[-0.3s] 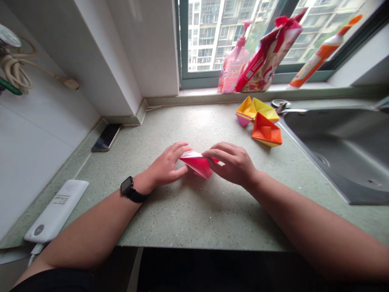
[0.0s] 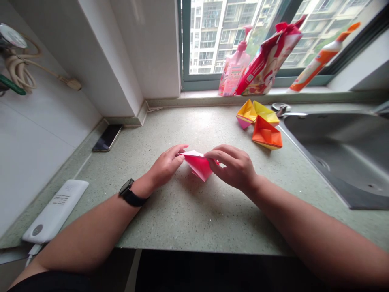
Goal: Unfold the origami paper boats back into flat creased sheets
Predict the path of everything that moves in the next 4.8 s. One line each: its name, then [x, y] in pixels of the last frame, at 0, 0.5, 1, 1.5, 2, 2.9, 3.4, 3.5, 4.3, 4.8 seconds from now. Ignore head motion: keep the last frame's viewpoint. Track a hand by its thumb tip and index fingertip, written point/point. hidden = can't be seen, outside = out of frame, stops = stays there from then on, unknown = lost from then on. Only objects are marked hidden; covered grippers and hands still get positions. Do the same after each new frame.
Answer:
left hand: [184, 157]/[189, 148] [183, 154]/[189, 158] [181, 152]/[182, 163] [178, 151]/[181, 163] [182, 153]/[179, 169] [191, 173]/[195, 158] [194, 176]/[197, 159] [194, 177]/[197, 159] [187, 165]/[194, 157] [188, 179]/[196, 156]
right hand: [210, 157]/[205, 160] [205, 170]/[198, 170] [202, 175]/[197, 176] [203, 173]/[196, 174] [206, 165]/[200, 168] [202, 167]/[203, 162] [204, 168]/[202, 162] [205, 168]/[202, 161] [202, 168]/[201, 161] [201, 178]/[201, 161]

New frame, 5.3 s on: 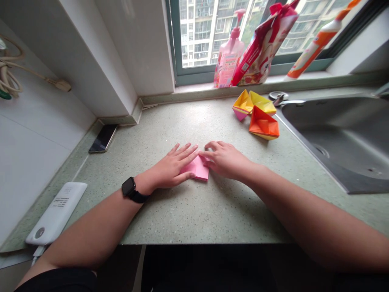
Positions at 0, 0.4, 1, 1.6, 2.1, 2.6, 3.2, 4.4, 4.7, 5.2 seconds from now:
left hand: [195, 176]/[201, 151] [199, 192]/[208, 165] [203, 199]/[214, 176] [204, 202]/[215, 181] [199, 167]/[202, 155] [201, 173]/[194, 152] [199, 171]/[191, 151] [188, 137]/[184, 127] [188, 139]/[188, 131] [184, 174]/[188, 154]
right hand: [204, 160]/[199, 156] [205, 156]/[200, 157] [205, 156]/[201, 158] [204, 156]/[198, 158] [202, 157]/[198, 158] [199, 165]/[197, 157] [203, 165]/[198, 154] [199, 173]/[198, 153] stops

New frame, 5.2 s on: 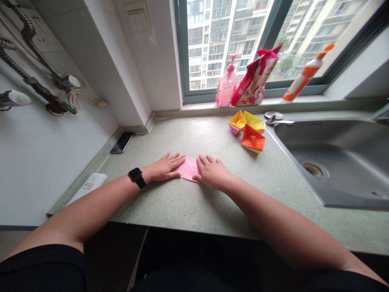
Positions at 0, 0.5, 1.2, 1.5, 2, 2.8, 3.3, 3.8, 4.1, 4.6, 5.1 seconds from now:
pink origami paper: [188, 169] [189, 169] [197, 172] [196, 173] [197, 171] [193, 170] [189, 164] [191, 164] [191, 165] [190, 171] [191, 171]
left hand: [181, 176]/[187, 160] [189, 170]/[193, 152] [198, 178]/[200, 161] [198, 179]/[200, 160] [200, 182]/[204, 163] [195, 182]/[196, 173] [185, 167]/[185, 171] [180, 164]/[180, 168] [179, 164]/[178, 167] [177, 169]/[175, 173] [180, 168]/[170, 171]
right hand: [194, 176]/[196, 160] [194, 177]/[196, 160] [194, 182]/[196, 160] [195, 184]/[195, 160] [203, 180]/[203, 161] [206, 162]/[198, 167] [193, 172]/[188, 166] [197, 167]/[192, 169] [200, 165]/[198, 169] [199, 167]/[203, 171] [198, 166]/[202, 169]

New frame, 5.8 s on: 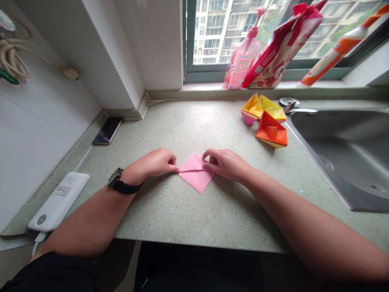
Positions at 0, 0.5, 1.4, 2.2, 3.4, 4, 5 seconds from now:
pink origami paper: [197, 172] [200, 170] [196, 170] [198, 170] [200, 170] [200, 169] [204, 179]
left hand: [179, 172]/[171, 172] [207, 182]/[213, 170] [214, 203]/[210, 175] [215, 203]/[205, 171] [217, 196]/[212, 168] [217, 196]/[212, 168] [201, 192]/[209, 185]
right hand: [205, 165]/[203, 161] [206, 165]/[203, 163] [204, 163]/[203, 162] [205, 163]/[206, 162] [214, 167]/[213, 164] [217, 165]/[214, 163] [208, 163]/[202, 162]

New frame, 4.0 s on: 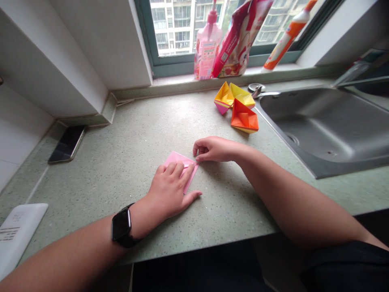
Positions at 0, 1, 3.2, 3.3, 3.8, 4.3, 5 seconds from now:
pink origami paper: [181, 169] [186, 178] stops
left hand: [200, 193]/[193, 165] [184, 193]/[192, 183] unknown
right hand: [197, 161]/[195, 159] [188, 160]/[182, 161] [185, 164]/[182, 163] stops

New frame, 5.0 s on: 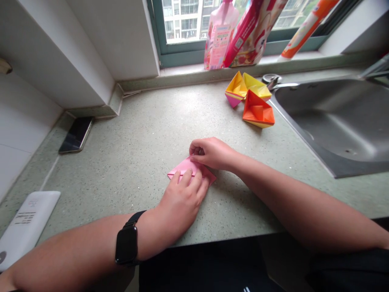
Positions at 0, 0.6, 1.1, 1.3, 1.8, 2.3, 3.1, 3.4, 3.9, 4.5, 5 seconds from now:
pink origami paper: [191, 171] [191, 170] [192, 174] [193, 176] [193, 177] [193, 178] [190, 179] [190, 178] [192, 179] stops
left hand: [197, 194]/[208, 176] [195, 193]/[206, 178] [192, 192]/[205, 176] [195, 192]/[202, 176] [194, 195]/[197, 179] [191, 194]/[192, 178] [186, 199]/[172, 183] [185, 198]/[165, 190] [196, 202]/[195, 175] [200, 204]/[199, 179] [201, 202]/[199, 179]
right hand: [192, 159]/[191, 159] [210, 173]/[209, 171] [206, 172]/[198, 174] [206, 174]/[195, 173] [206, 177]/[195, 177] [198, 173]/[192, 174] [196, 172]/[193, 175] [196, 172]/[193, 176] [196, 174]/[193, 174] [212, 178]/[208, 164] [206, 178]/[207, 169]

